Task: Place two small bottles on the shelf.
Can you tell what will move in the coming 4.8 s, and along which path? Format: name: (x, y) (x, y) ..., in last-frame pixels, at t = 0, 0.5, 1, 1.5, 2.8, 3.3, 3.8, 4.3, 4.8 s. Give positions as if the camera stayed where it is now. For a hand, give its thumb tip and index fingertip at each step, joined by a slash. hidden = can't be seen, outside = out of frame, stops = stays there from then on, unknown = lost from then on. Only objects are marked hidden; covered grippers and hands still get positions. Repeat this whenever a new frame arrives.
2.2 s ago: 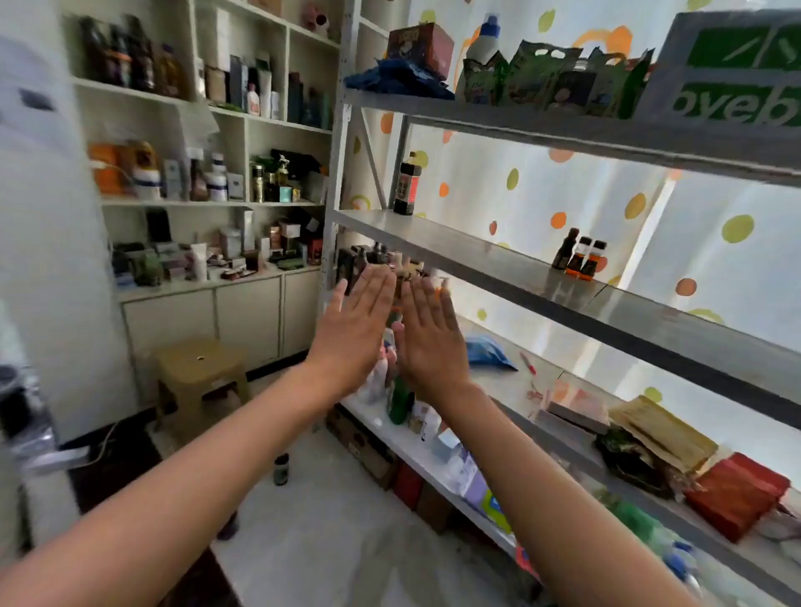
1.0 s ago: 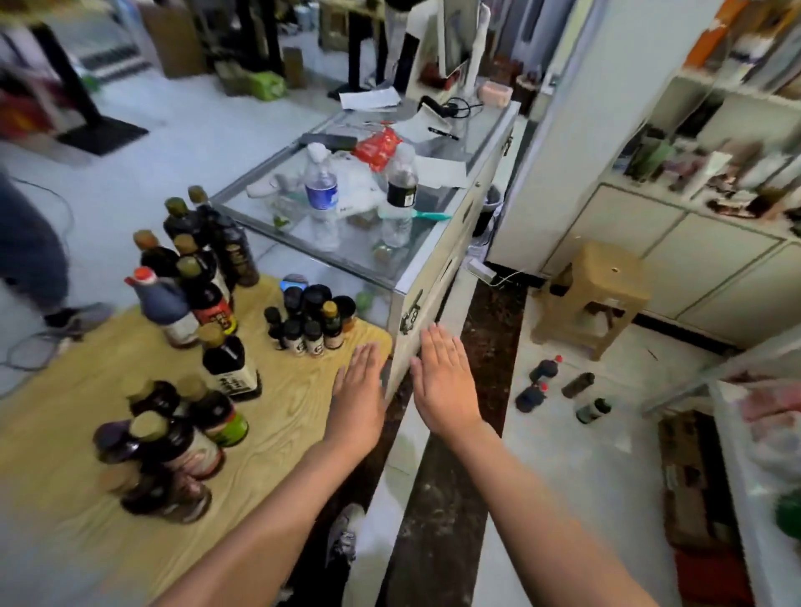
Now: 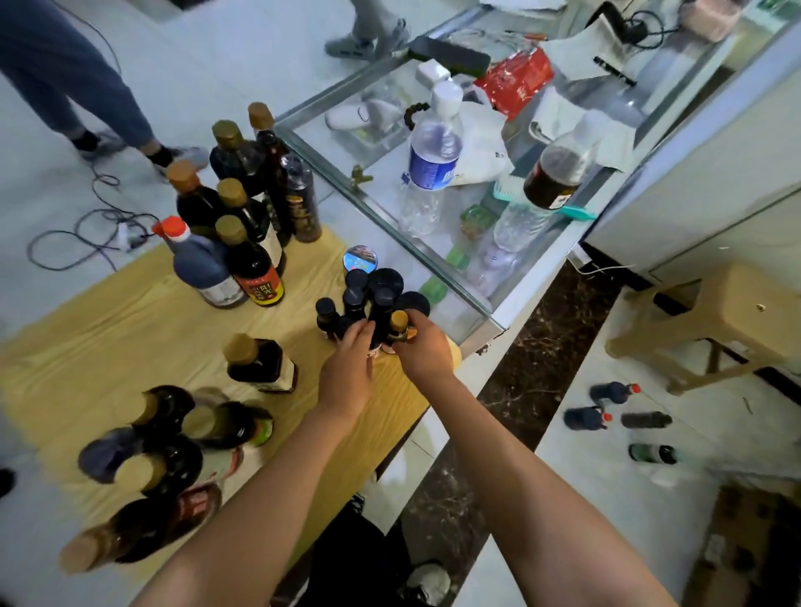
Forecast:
black-capped spice shaker with white label: (374, 340) (377, 346) (420, 362) outside hidden hidden hidden hidden hidden
gold-capped sauce bottle with red label: (398, 328) (401, 335) (446, 371) outside hidden hidden hidden hidden hidden
left hand: (368, 358)/(369, 321) (373, 359)/(376, 331) (425, 372)/(426, 337) outside unknown
right hand: (392, 345)/(395, 317) (391, 350)/(400, 333) (433, 385)/(450, 366) outside unknown

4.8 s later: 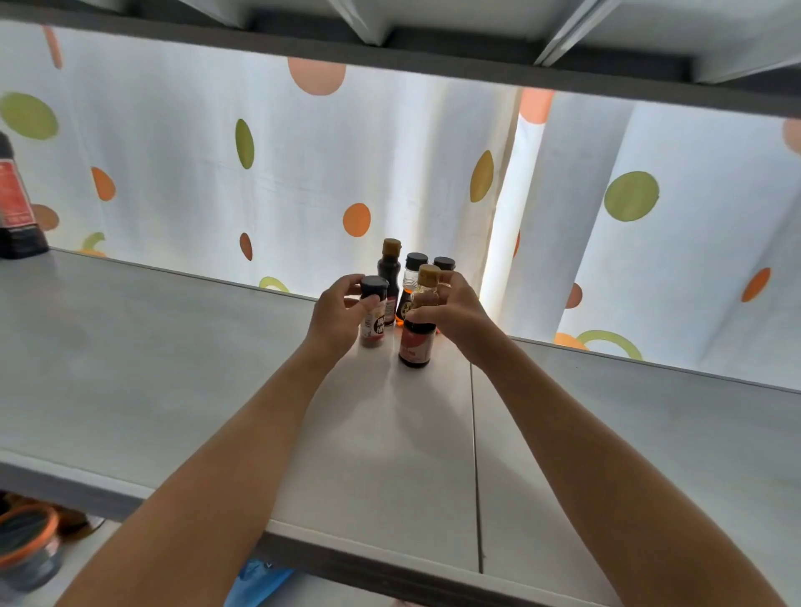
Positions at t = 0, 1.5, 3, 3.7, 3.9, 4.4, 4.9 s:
black-capped spice shaker with white label: (372, 312) (382, 296) stops
gold-capped sauce bottle with red label: (421, 319) (409, 301) stops
left hand: (375, 296)/(370, 281) (372, 319)/(369, 274) unknown
right hand: (406, 318)/(426, 283) (455, 307)/(432, 310) unknown

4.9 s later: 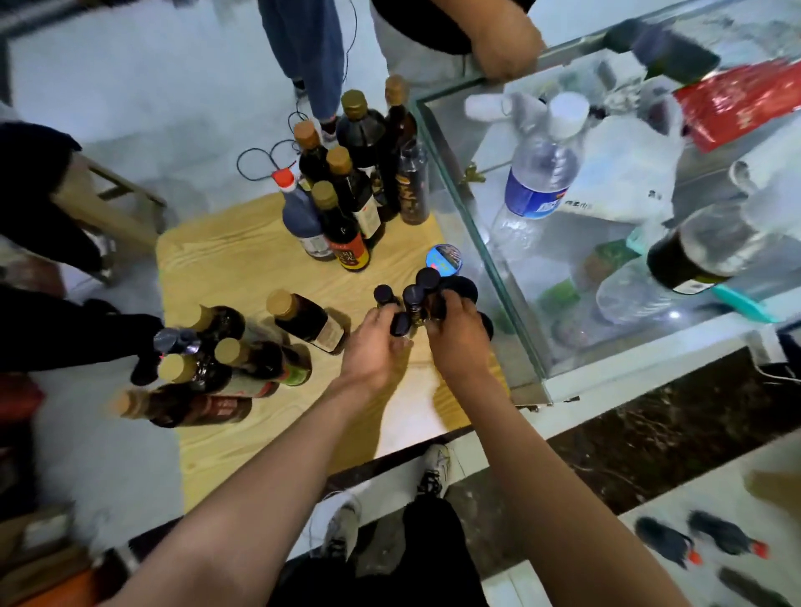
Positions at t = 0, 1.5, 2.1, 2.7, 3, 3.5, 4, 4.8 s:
black-capped spice shaker with white label: (400, 327) outside hidden hidden hidden hidden hidden hidden
black-capped amber oil bottle: (434, 308) outside hidden hidden hidden hidden hidden hidden
left hand: (395, 340)/(398, 306) outside unknown
right hand: (429, 325)/(444, 298) outside unknown

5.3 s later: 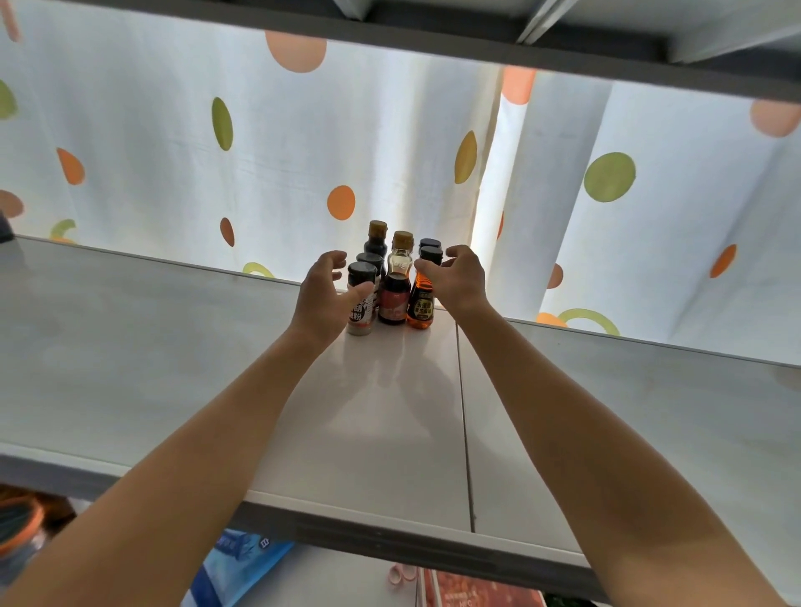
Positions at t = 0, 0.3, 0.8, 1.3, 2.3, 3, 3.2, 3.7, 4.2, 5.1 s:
black-capped amber oil bottle: (424, 289) (427, 271) stops
left hand: (368, 286)/(345, 257) (357, 287)/(345, 246) (324, 393)/(313, 331) outside/(112, 593) unknown
right hand: (418, 259)/(446, 251) (399, 291)/(425, 255) (329, 397)/(343, 329) outside/(211, 565) unknown

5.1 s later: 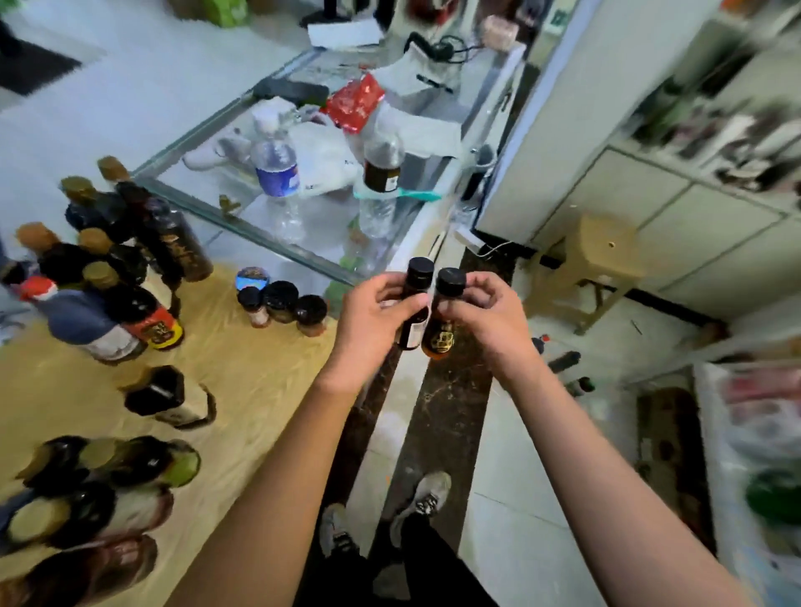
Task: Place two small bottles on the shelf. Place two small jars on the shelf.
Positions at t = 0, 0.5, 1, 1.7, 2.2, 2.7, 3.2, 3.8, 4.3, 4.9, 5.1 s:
black-capped dark sauce bottle: (414, 305) outside outside outside outside hidden hidden hidden hidden hidden hidden
black-capped amber oil bottle: (443, 314) outside outside hidden hidden hidden hidden hidden hidden hidden hidden
left hand: (424, 302)/(417, 280) outside outside unknown
right hand: (440, 312)/(455, 287) outside outside unknown

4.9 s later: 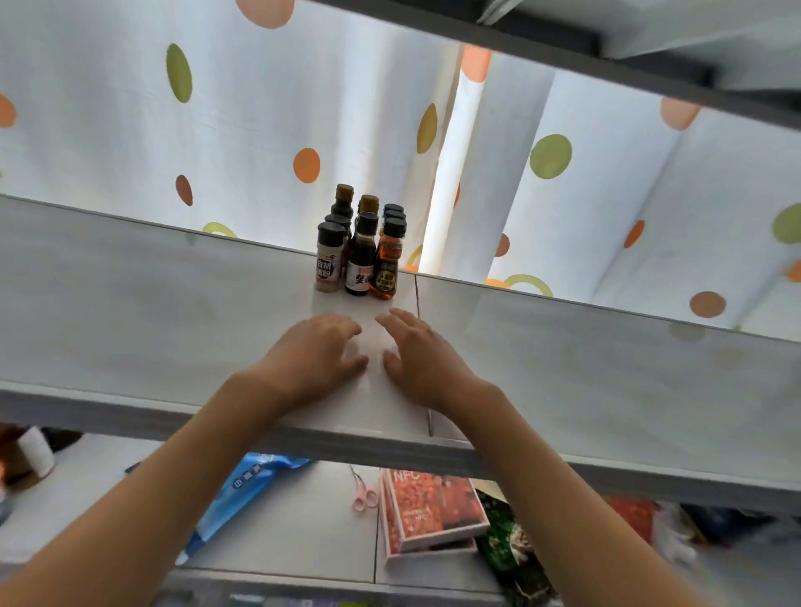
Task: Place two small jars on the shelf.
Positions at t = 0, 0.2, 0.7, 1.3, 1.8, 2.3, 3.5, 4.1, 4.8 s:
left hand: (368, 355)/(362, 325) (347, 369)/(339, 335) outside unknown
right hand: (387, 350)/(377, 311) (383, 383)/(355, 333) outside/(131, 559) unknown

